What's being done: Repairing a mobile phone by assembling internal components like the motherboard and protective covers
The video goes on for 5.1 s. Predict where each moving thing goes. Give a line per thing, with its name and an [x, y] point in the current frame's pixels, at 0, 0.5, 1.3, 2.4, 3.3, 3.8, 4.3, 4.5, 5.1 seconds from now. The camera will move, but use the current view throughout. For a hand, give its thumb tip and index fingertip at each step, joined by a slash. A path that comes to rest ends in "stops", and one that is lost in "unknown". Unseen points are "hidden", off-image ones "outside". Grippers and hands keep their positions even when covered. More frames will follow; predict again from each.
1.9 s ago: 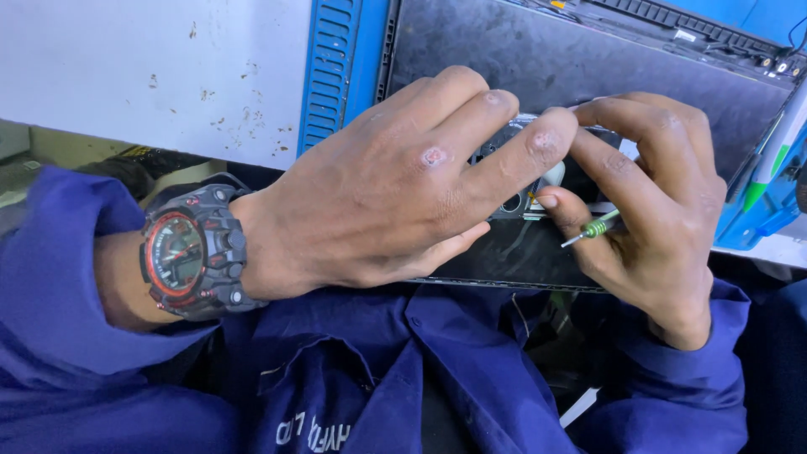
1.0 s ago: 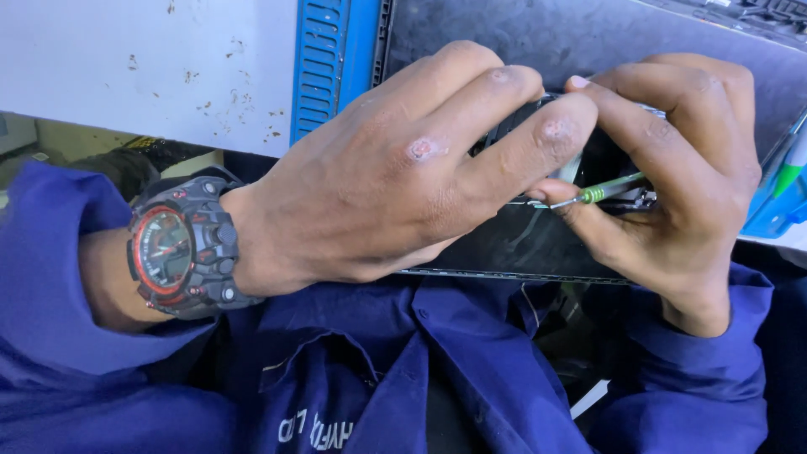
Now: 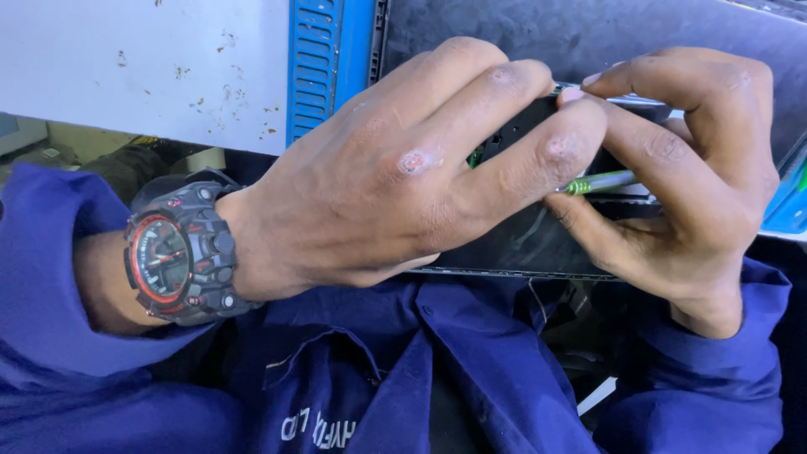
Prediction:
small green precision screwdriver: [605, 182] [596, 181] [603, 179] [591, 164] [582, 166] [575, 180] [586, 168] [579, 164] [551, 179]
black motherboard cover with camera rings and foil flap: [530, 126] [523, 126] [535, 133] [519, 121] [517, 122] [518, 122] [524, 119] [522, 112] [543, 114]
left hand: [553, 137]/[581, 116] [543, 140]/[567, 114] [536, 136]/[580, 128] [497, 123]/[573, 95] [497, 132]/[557, 99] [494, 116]/[555, 101] [492, 125]/[560, 101] [498, 127]/[556, 90] [486, 150]/[491, 134]
right hand: [543, 173]/[570, 108] [535, 166]/[560, 115] [544, 151]/[570, 111] [533, 147]/[571, 114] [530, 160]/[563, 115] [512, 164]/[559, 134] [531, 158]/[562, 133] [529, 160]/[553, 129] [512, 178]/[537, 145]

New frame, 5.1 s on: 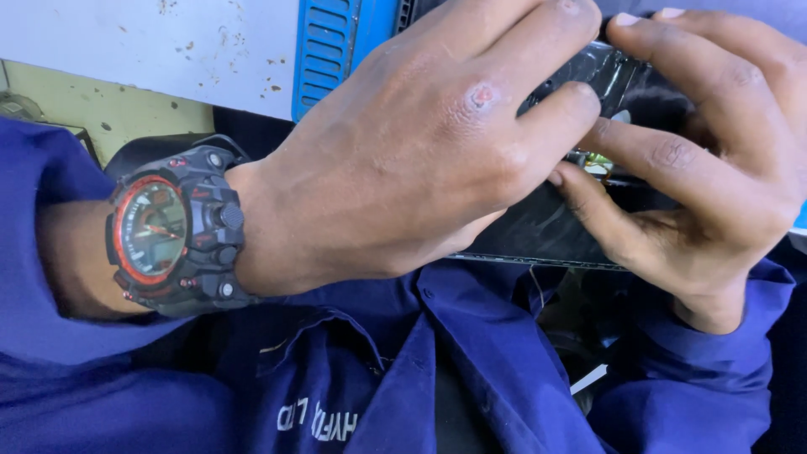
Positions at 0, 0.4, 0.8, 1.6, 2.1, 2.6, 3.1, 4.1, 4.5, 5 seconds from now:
small green precision screwdriver: [599, 164] [588, 167] [612, 164] [669, 155] [667, 142] [681, 132] [666, 133] [652, 142] [649, 144] [646, 147]
black motherboard cover with camera rings and foil flap: [603, 88] [620, 97] [613, 96] [604, 87] [623, 65] [636, 45] [635, 46] [628, 35] [608, 54] [607, 51]
left hand: [530, 127]/[542, 108] [521, 98]/[561, 90] [520, 100]/[565, 92] [552, 86]/[555, 68] [602, 68]/[588, 57] [629, 66]/[648, 23] [623, 62]/[654, 25] [694, 91]/[673, 8] [585, 54]/[671, 11] [612, 62]/[670, 9]
right hand: [556, 161]/[584, 125] [550, 149]/[576, 132] [543, 145]/[564, 143] [552, 142]/[563, 132] [575, 135]/[582, 119] [586, 145]/[602, 108] [591, 140]/[598, 115] [575, 146]/[599, 120] [578, 158]/[593, 132] [576, 155]/[593, 128]

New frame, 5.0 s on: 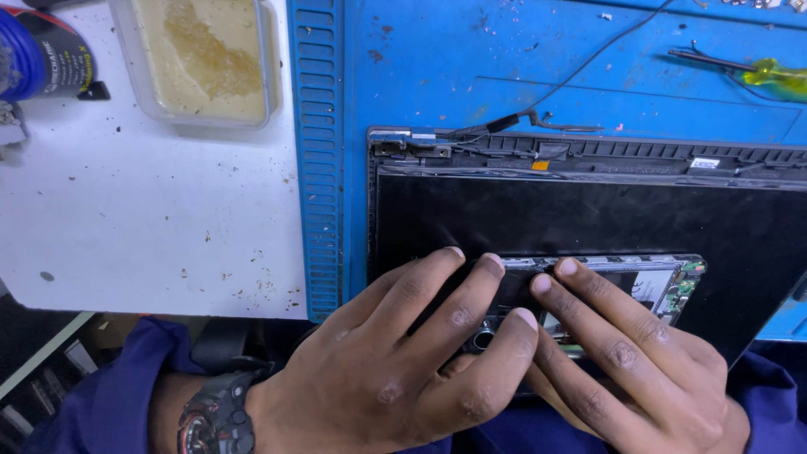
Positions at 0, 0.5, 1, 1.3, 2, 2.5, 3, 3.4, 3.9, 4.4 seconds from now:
small green precision screwdriver: [572, 349] [576, 344] [648, 399] [653, 432] [624, 400] [598, 365] [650, 360] [649, 355] [647, 352] [642, 348]
black motherboard cover with camera rings and foil flap: [517, 296] [523, 296] [551, 305] [554, 314] [559, 305] [552, 293] [552, 291] stops
left hand: [497, 343]/[523, 322] [506, 319]/[507, 292] [497, 311]/[529, 310] [522, 335]/[524, 317] [536, 357]/[535, 297] [528, 329]/[542, 293] [543, 356]/[543, 287] [532, 346]/[535, 283] [526, 327]/[537, 277] [523, 320]/[538, 272]
right hand: [519, 351]/[529, 331] [512, 342]/[531, 322] [583, 392]/[581, 352] [604, 401]/[610, 373] [562, 379]/[555, 350] [570, 349]/[549, 330] [584, 356]/[547, 331] [571, 346]/[546, 324] [559, 345]/[536, 314] [545, 328]/[530, 304]

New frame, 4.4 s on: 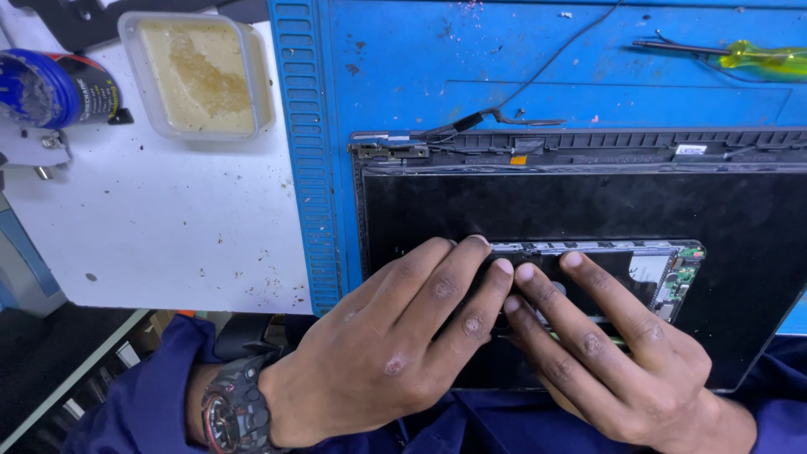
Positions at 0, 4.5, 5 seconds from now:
small green precision screwdriver: [615, 340] hidden outside
left hand: [487, 312]/[503, 267] [493, 363]/[494, 361] [484, 369]/[504, 355]

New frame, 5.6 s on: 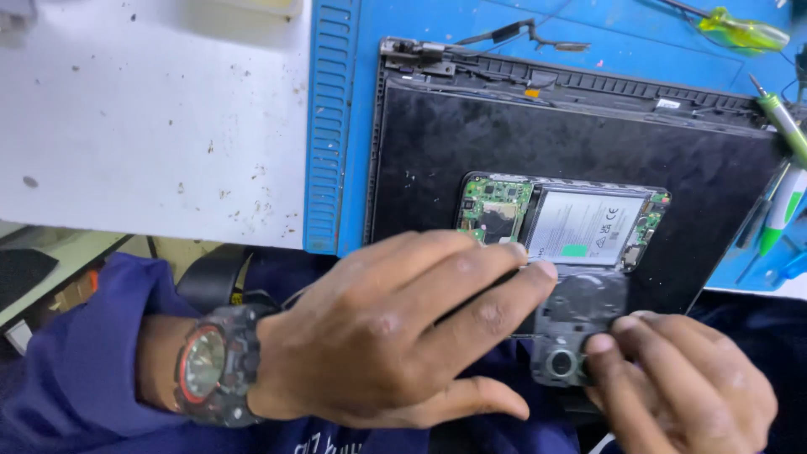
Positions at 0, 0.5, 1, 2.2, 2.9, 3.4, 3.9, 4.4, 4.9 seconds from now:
black motherboard cover with camera rings and foil flap: [576, 322] [562, 325] [572, 354] [627, 360] [723, 370] [735, 334] [670, 280] [605, 228] [587, 222]
left hand: [540, 418]/[543, 276] [528, 362]/[548, 307] [555, 297]/[557, 252] [582, 201]/[592, 186] [535, 259]/[519, 200] [519, 235]/[504, 217] [506, 191]/[483, 195] [492, 210]/[476, 238] [506, 241]/[497, 234]
right hand: [609, 353]/[611, 343] [557, 350]/[586, 307] [578, 354]/[591, 313] [640, 380]/[632, 334] [746, 330]/[680, 317] [783, 352]/[758, 308] [760, 310]/[762, 299] [583, 266]/[601, 251] [573, 261]/[580, 242]

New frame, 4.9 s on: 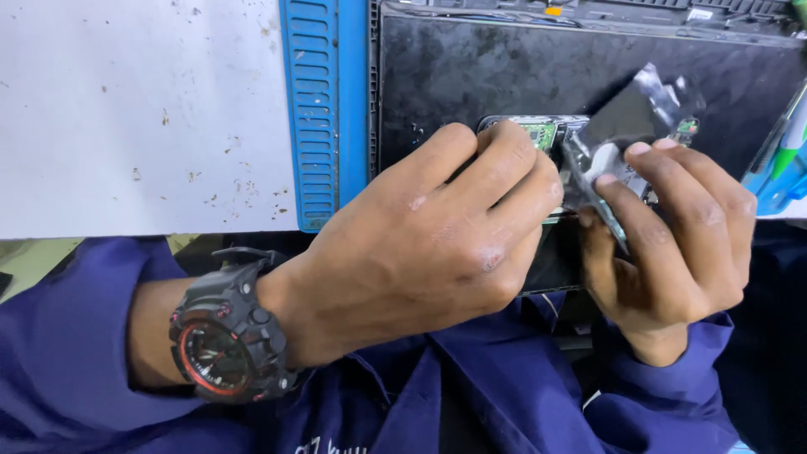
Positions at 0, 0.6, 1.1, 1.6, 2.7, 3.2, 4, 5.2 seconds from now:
black motherboard cover with camera rings and foil flap: [612, 154] [713, 229] [619, 186] [596, 180] [584, 171] [566, 156] [535, 181] [557, 178]
left hand: [534, 184]/[515, 179] [526, 168]/[503, 178] [545, 221]/[538, 163] [515, 212]/[503, 177] [553, 177]/[539, 186] [521, 152]/[520, 118] [507, 161]/[511, 116] [524, 187]/[533, 148]
right hand: [599, 201]/[602, 178] [709, 210]/[727, 242] [676, 208]/[637, 186] [594, 252]/[599, 198] [579, 192]/[586, 204] [582, 191]/[576, 175] [542, 229]/[559, 210] [578, 183]/[576, 169]

